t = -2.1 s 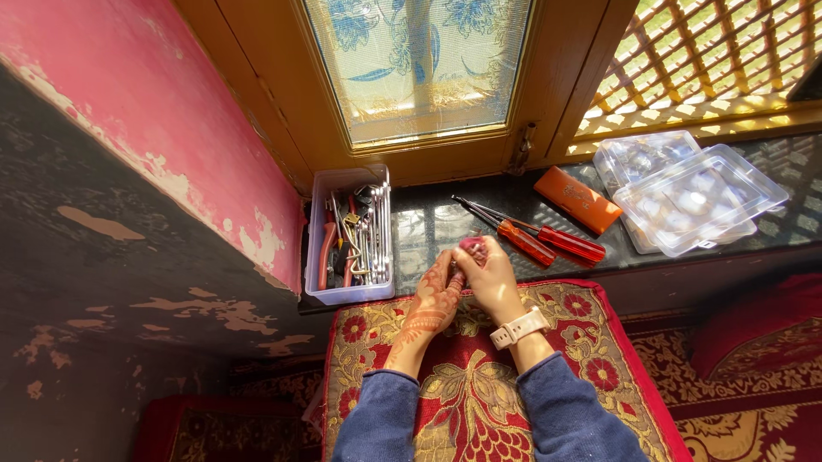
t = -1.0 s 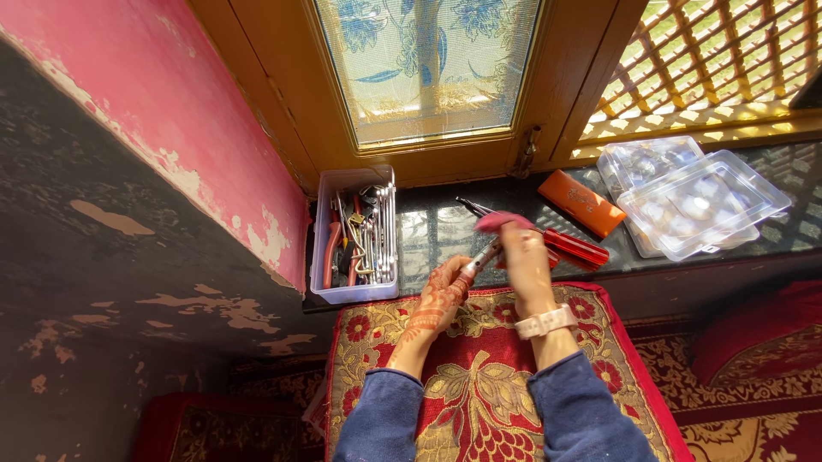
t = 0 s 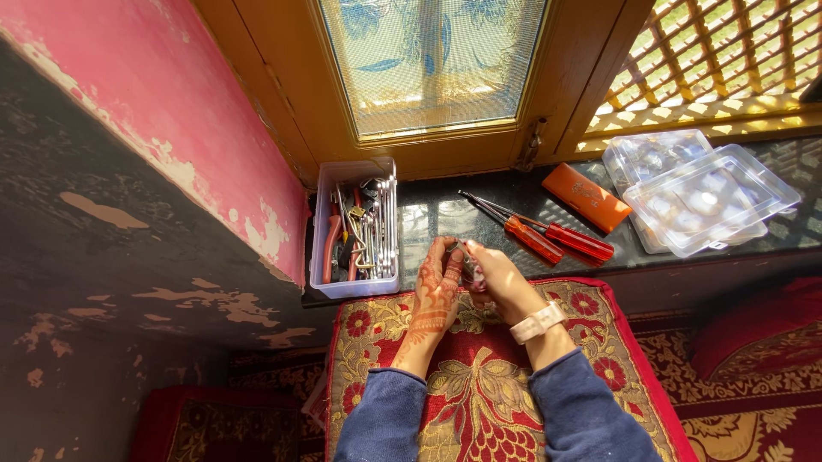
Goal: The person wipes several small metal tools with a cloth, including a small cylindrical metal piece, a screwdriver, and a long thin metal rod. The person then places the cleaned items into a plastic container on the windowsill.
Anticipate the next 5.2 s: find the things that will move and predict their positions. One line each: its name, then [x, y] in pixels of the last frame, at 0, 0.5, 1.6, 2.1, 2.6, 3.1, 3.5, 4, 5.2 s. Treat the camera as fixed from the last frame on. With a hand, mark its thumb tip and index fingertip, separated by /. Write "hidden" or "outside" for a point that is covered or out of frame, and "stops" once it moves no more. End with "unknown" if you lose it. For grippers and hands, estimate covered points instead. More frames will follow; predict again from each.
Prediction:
pink cloth: [474, 272] [459, 243] [460, 263] [466, 256] [493, 216] [475, 255] [471, 248] [475, 243] [512, 235]
small cylindrical metal piece: [457, 252] [441, 254] [445, 259] [452, 246] [447, 251] [462, 267] [452, 262] [454, 261] [474, 261]
left hand: [456, 252]/[460, 251] [440, 257]/[448, 258] [439, 243]/[440, 248] [444, 250]/[449, 248] [448, 250]/[462, 259] [463, 280]/[456, 266] [450, 248]/[460, 262] [449, 251]/[461, 263] [468, 261]/[477, 264]
right hand: [471, 241]/[465, 267] [462, 250]/[459, 248] [453, 273]/[445, 270] [459, 260]/[455, 259] [476, 230]/[481, 223] [471, 257]/[470, 253] [468, 252]/[460, 248] [475, 244]/[467, 243] [513, 224]/[503, 222]

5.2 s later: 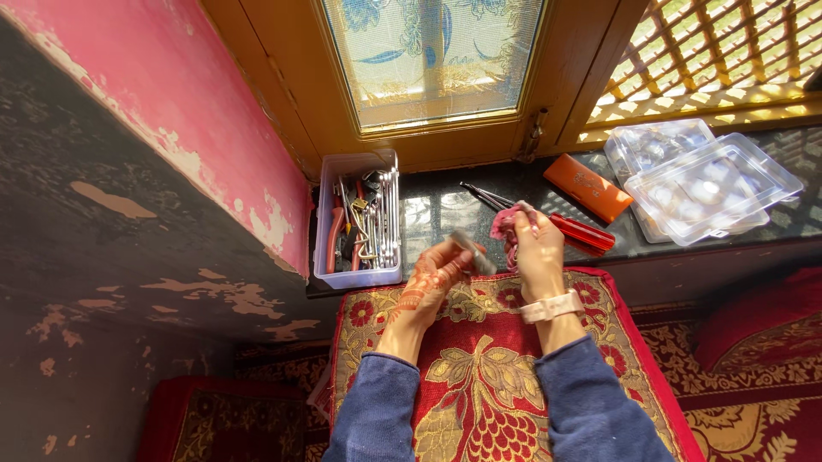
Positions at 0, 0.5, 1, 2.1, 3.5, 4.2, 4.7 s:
pink cloth: [510, 226] [484, 242] [483, 239] [500, 246] [500, 246] [534, 232] [478, 245]
small cylindrical metal piece: [471, 252] [444, 235] [446, 238] [460, 244] [339, 230] stops
orange-handled screwdriver: [502, 210] [502, 210] [502, 210] [502, 210] [502, 210] [528, 222] [455, 220]
left hand: [466, 252]/[475, 255] [443, 238]/[439, 230] [442, 233]/[446, 253] [452, 243]/[451, 253] [380, 240]/[349, 228] [457, 251]/[457, 248] [455, 233]/[454, 231]
right hand: [511, 215]/[501, 214] [481, 228]/[475, 225] [473, 238]/[473, 231] [502, 219]/[485, 223] [505, 230]/[499, 239] [521, 248]/[547, 232] [467, 251]/[465, 241]

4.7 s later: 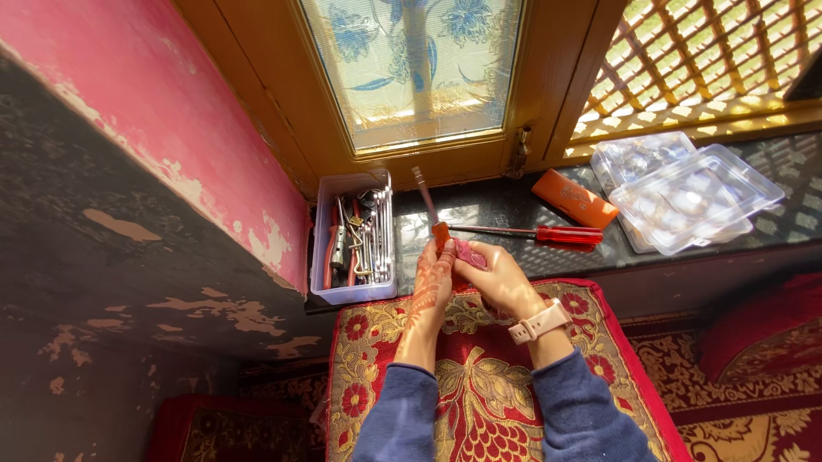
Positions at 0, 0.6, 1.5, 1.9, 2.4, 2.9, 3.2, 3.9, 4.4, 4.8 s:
pink cloth: [470, 254] [487, 247] [515, 229] [478, 249] [438, 247] [459, 250] [420, 267] [517, 243] [420, 265] [450, 301]
orange-handled screwdriver: [439, 231] [474, 259] [478, 274] [446, 241] [407, 239] [419, 255] [405, 257] [436, 269] [406, 260] [387, 262]
left hand: [447, 243]/[447, 241] [484, 273]/[480, 269] [484, 276]/[479, 290] [455, 250]/[453, 234] [429, 242]/[421, 230] [422, 245]/[424, 242] [407, 245]/[409, 247] [433, 247]/[430, 254] [406, 245]/[407, 245] [381, 239]/[386, 243]
right hand: [459, 260]/[458, 250] [502, 230]/[484, 241] [523, 227]/[515, 226] [495, 242]/[473, 240] [422, 260]/[429, 251] [454, 248]/[454, 245] [421, 268]/[418, 250] [511, 217]/[510, 240] [416, 278]/[419, 255] [443, 271]/[431, 287]

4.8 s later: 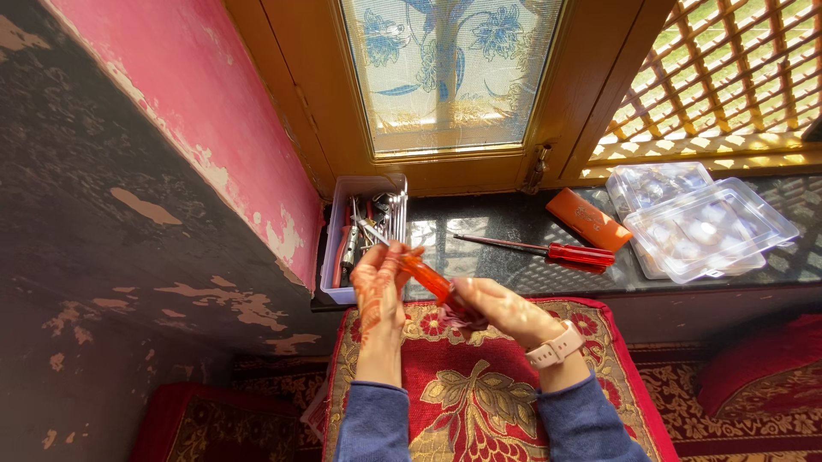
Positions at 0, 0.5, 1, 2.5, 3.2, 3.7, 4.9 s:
pink cloth: [465, 312] [455, 297] [454, 287] [444, 282] [468, 316] [461, 298] [484, 279]
orange-handled screwdriver: [415, 267] [448, 272] [432, 277] [431, 278] [444, 284] [444, 278] [455, 285]
left hand: [402, 244]/[406, 248] [439, 246]/[447, 247] [418, 253]/[425, 266] [421, 249]/[425, 263] [432, 249]/[437, 261] [435, 251]/[439, 266] [438, 251]/[440, 266]
right hand: [461, 281]/[447, 296] [456, 267]/[441, 284] [449, 297]/[442, 266] [453, 281]/[451, 294] [470, 288]/[448, 278] [457, 282]/[438, 273] [483, 264]/[464, 260]

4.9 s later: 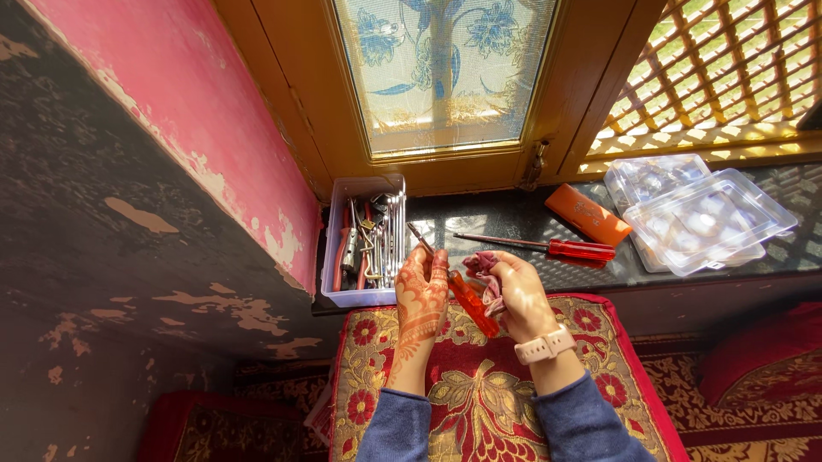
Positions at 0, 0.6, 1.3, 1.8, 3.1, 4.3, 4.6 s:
pink cloth: [487, 277] [465, 302] [462, 322] hidden [502, 245] [530, 251] [608, 251]
orange-handled screwdriver: [457, 284] [451, 281] [427, 277] [419, 273] [470, 258] [506, 281] [508, 282]
left hand: [440, 250]/[442, 265] [437, 253]/[442, 263] [404, 248]/[414, 257] [403, 247]/[411, 258] [477, 284]/[472, 269] [509, 298]/[489, 273] [515, 298]/[497, 279]
right hand: [485, 262]/[466, 259] [455, 267]/[447, 297] [455, 274]/[444, 297] [425, 295]/[432, 267] [526, 240]/[499, 244] [539, 240]/[523, 249] [632, 236]/[606, 234]

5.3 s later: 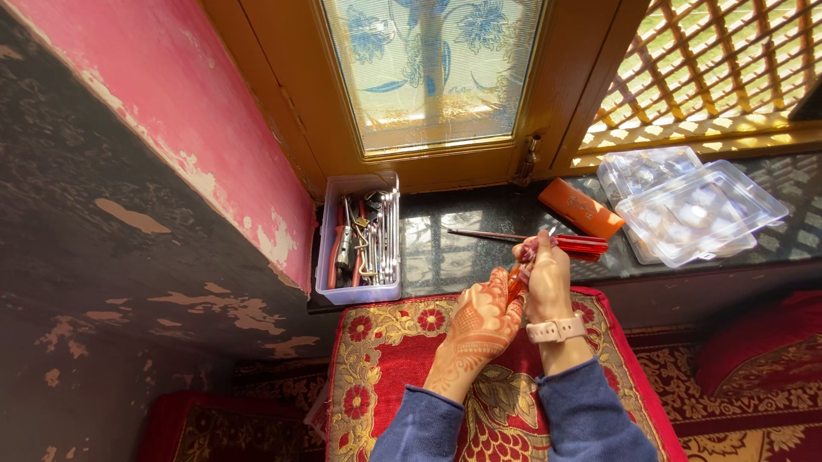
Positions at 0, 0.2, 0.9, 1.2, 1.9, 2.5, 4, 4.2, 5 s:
pink cloth: [528, 253] [547, 248] [478, 241] [472, 248] [497, 248] [434, 265] [446, 266] [460, 262] [469, 274]
orange-handled screwdriver: [519, 275] [531, 278] [464, 234] [461, 239] [436, 261] [420, 251] [427, 257] [438, 251] [449, 250]
left hand: [517, 303]/[507, 290] [524, 309]/[514, 297] [468, 280]/[461, 229] [452, 267]/[440, 225] [421, 246]/[424, 243] [415, 251]/[418, 238] [430, 252]/[433, 250] [441, 256]/[441, 247] [450, 258]/[447, 239]
right hand: [550, 231]/[528, 247] [571, 233]/[549, 244] [475, 249]/[460, 235] [464, 252]/[447, 241] [516, 235]/[500, 234] [446, 265]/[436, 241] [440, 274]/[434, 241] [462, 247]/[444, 244] [476, 244]/[454, 267]

